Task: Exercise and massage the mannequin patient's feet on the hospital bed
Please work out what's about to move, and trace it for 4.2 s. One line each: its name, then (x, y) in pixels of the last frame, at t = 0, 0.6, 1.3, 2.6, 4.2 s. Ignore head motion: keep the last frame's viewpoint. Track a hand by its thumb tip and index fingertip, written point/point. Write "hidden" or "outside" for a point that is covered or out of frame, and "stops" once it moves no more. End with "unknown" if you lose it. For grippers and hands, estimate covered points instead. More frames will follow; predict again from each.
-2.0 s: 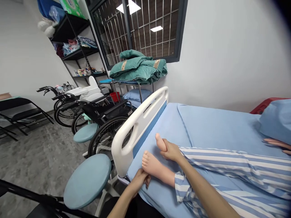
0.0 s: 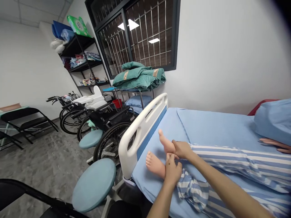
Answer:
mannequin's right foot and leg: (167, 144) (180, 118) (166, 151) (173, 138) (171, 144)
left hand: (177, 163)/(180, 160) (179, 157)/(174, 150) (173, 157)/(168, 152) (172, 157)/(171, 152) unknown
right hand: (173, 152)/(174, 146) (185, 135)/(184, 126) (173, 159)/(174, 154) (182, 151)/(181, 145) (180, 154)/(179, 147)

